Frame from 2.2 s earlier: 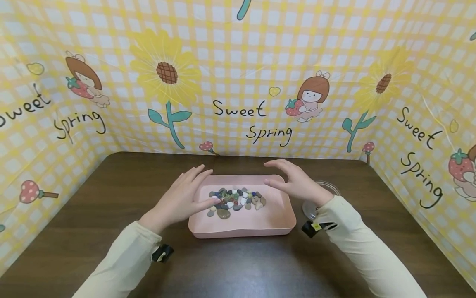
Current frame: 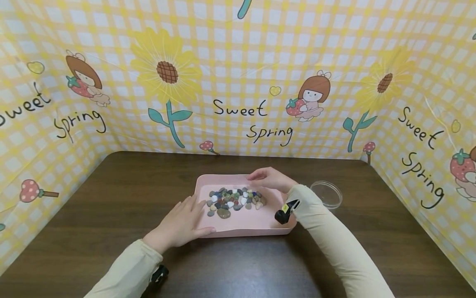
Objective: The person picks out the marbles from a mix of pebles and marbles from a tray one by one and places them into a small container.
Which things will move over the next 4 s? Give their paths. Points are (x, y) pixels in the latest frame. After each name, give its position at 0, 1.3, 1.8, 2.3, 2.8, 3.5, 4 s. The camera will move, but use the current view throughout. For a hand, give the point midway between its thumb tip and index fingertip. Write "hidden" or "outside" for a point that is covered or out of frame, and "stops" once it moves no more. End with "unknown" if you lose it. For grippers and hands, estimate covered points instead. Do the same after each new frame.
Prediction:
yellow-green marble: (250, 195) (250, 194) (250, 193) (251, 189) (253, 183) (261, 180) (273, 176)
right hand: (241, 181) (242, 194) (241, 193) (243, 189) (245, 183) (255, 179) (265, 176)

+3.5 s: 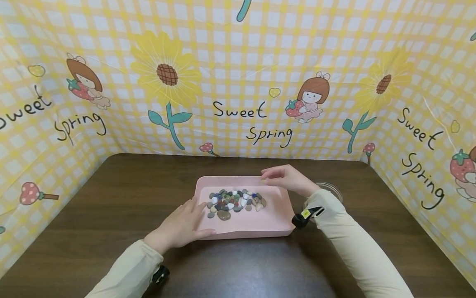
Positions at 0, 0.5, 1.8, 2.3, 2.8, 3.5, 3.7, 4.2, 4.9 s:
yellow-green marble: (261, 181) (272, 178) (312, 177) (321, 181) (321, 187) (322, 191) hidden hidden hidden
right hand: (254, 180) (265, 178) (303, 176) (311, 180) (311, 186) (313, 188) (311, 181) (288, 174) (261, 170)

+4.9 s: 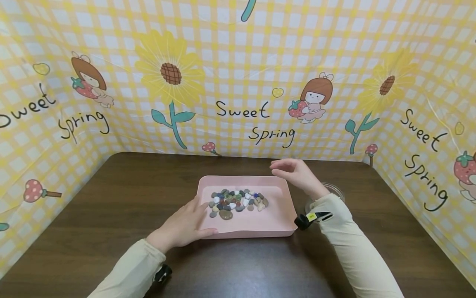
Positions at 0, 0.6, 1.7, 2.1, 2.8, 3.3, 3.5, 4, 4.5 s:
blue marble: (256, 195) (256, 195) (256, 195) (256, 195) (256, 195) (254, 192) (254, 190) (255, 185) (255, 181)
right hand: (263, 170) (249, 174) (246, 191) (247, 193) (247, 194) (246, 191) (247, 189) (247, 185) (247, 181)

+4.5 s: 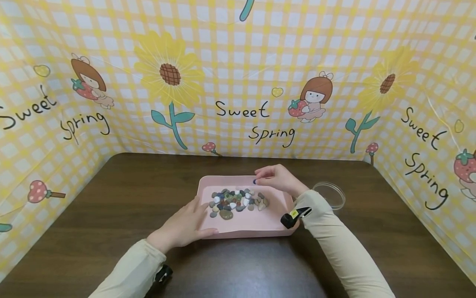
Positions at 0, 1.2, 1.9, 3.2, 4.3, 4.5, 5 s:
blue marble: (254, 181) (271, 177) (291, 179) (323, 179) (323, 188) (319, 220) hidden
right hand: (247, 181) (263, 176) (283, 179) (313, 179) (314, 185) (314, 182) (301, 171)

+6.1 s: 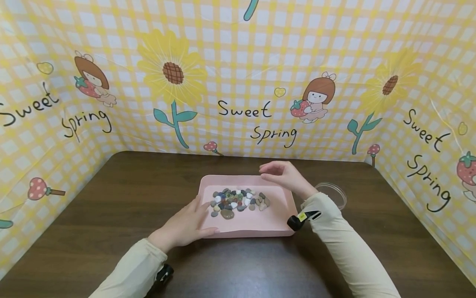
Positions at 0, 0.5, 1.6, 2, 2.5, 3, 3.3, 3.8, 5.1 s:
red marble: (240, 203) (240, 203) (240, 203) (239, 203) (239, 203) (239, 203) (239, 203) (241, 198) (252, 186)
right hand: (252, 174) (241, 180) (232, 201) (232, 203) (232, 202) (232, 203) (232, 202) (234, 196) (246, 185)

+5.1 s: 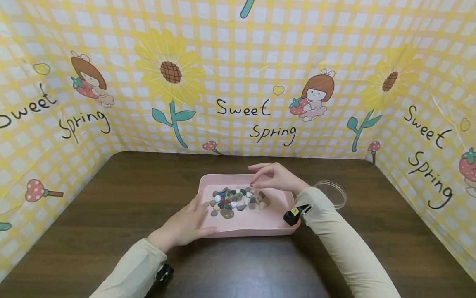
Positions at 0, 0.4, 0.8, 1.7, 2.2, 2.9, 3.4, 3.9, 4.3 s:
red marble: (251, 185) (257, 183) (264, 181) (288, 182) (305, 182) (329, 183) (335, 186) stops

